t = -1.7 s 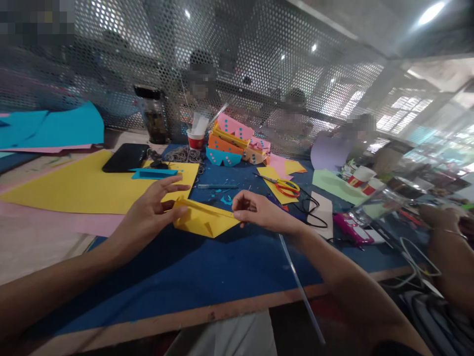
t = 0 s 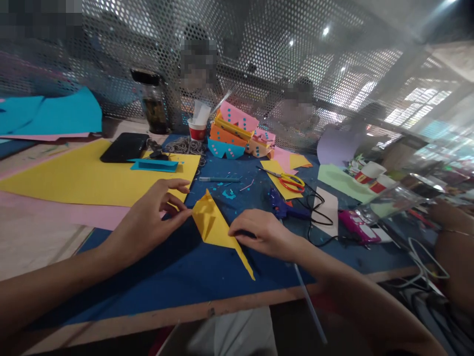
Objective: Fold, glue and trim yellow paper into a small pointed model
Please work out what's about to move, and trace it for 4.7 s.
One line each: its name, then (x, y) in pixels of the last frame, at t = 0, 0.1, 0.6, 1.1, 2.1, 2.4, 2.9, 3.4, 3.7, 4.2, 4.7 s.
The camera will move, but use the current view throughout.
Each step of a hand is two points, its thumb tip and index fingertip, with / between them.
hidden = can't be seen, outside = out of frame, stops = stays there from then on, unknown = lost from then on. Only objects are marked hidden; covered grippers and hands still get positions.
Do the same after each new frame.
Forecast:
left hand: (194, 208)/(190, 189) (196, 216)/(201, 209) (208, 248)/(228, 243) (208, 251)/(228, 247) (211, 259)/(228, 250) (213, 263)/(229, 250) (213, 270)/(229, 250) stops

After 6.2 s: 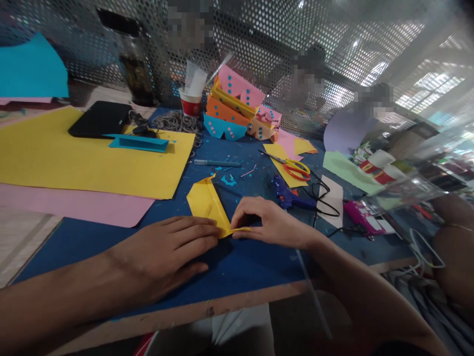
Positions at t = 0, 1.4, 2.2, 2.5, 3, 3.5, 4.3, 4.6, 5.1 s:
left hand: (208, 259)/(223, 243) (211, 265)/(226, 239) (208, 263)/(228, 239) (209, 264)/(227, 239) (208, 263)/(227, 239) (209, 264)/(227, 239) (210, 263)/(227, 239) (215, 263)/(230, 238) (218, 263)/(229, 238)
right hand: (229, 235)/(233, 231) (227, 233)/(231, 233) (223, 224)/(233, 226) (225, 223)/(233, 226) (226, 222)/(233, 226) (225, 223)/(234, 226) (230, 234)/(235, 233) stops

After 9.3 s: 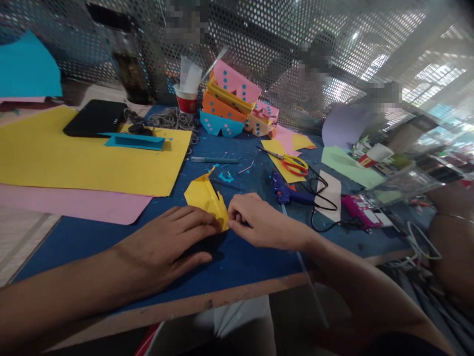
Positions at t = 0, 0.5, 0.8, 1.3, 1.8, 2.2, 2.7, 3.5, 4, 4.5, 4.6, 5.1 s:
scissors with red and yellow handles: (287, 161) (287, 161) (287, 161) (287, 161) (287, 161) (287, 161) (287, 161) (284, 160) (289, 157) (280, 170) (273, 179) (269, 190)
left hand: (212, 253)/(224, 233) (212, 256)/(232, 229) (212, 257)/(232, 229) (211, 257)/(231, 228) (214, 257)/(232, 229) (213, 256)/(230, 233) (204, 232)/(226, 227) (198, 228)/(225, 220) (196, 227)/(220, 226) (195, 229)/(223, 227) (192, 232)/(225, 225) (192, 234)/(222, 228)
right hand: (231, 221)/(236, 224) (229, 222)/(235, 225) (229, 221)/(234, 223) (231, 220)/(234, 223) (230, 220)/(234, 224) (234, 221)/(234, 224) (233, 220)/(234, 222) (293, 158)/(290, 154) (294, 164)/(295, 156) unknown

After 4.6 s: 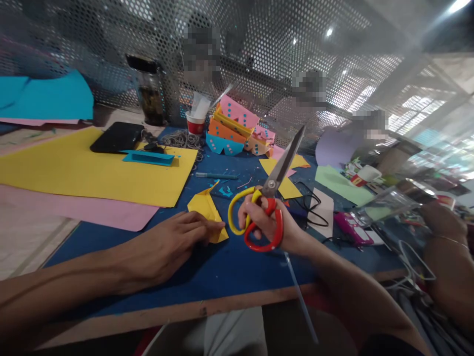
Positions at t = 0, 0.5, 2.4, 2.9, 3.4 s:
scissors with red and yellow handles: (267, 195) (262, 205) (252, 220) (257, 213) (253, 219)
left hand: (192, 242)/(222, 236) (192, 244)/(220, 239) (190, 242)/(211, 248) (190, 241)/(223, 231) (190, 242)/(218, 239)
right hand: (237, 205)/(242, 225) (228, 216)/(237, 230) (214, 237)/(227, 243) (225, 225)/(234, 236) (221, 231)/(231, 240)

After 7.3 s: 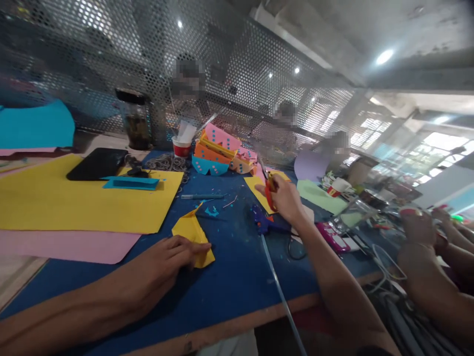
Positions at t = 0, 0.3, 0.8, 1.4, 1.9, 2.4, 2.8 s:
folded yellow paper model: hidden (195, 235) (197, 241) (196, 241) (202, 238) (205, 227) (202, 223)
scissors with red and yellow handles: (268, 184) (272, 185) (267, 195) stops
right hand: (255, 185)/(266, 190) (271, 191)/(273, 185) (248, 193)/(247, 195) (210, 250)/(215, 247) (222, 228)/(223, 220) (231, 222)/(238, 214) (232, 215)/(239, 209)

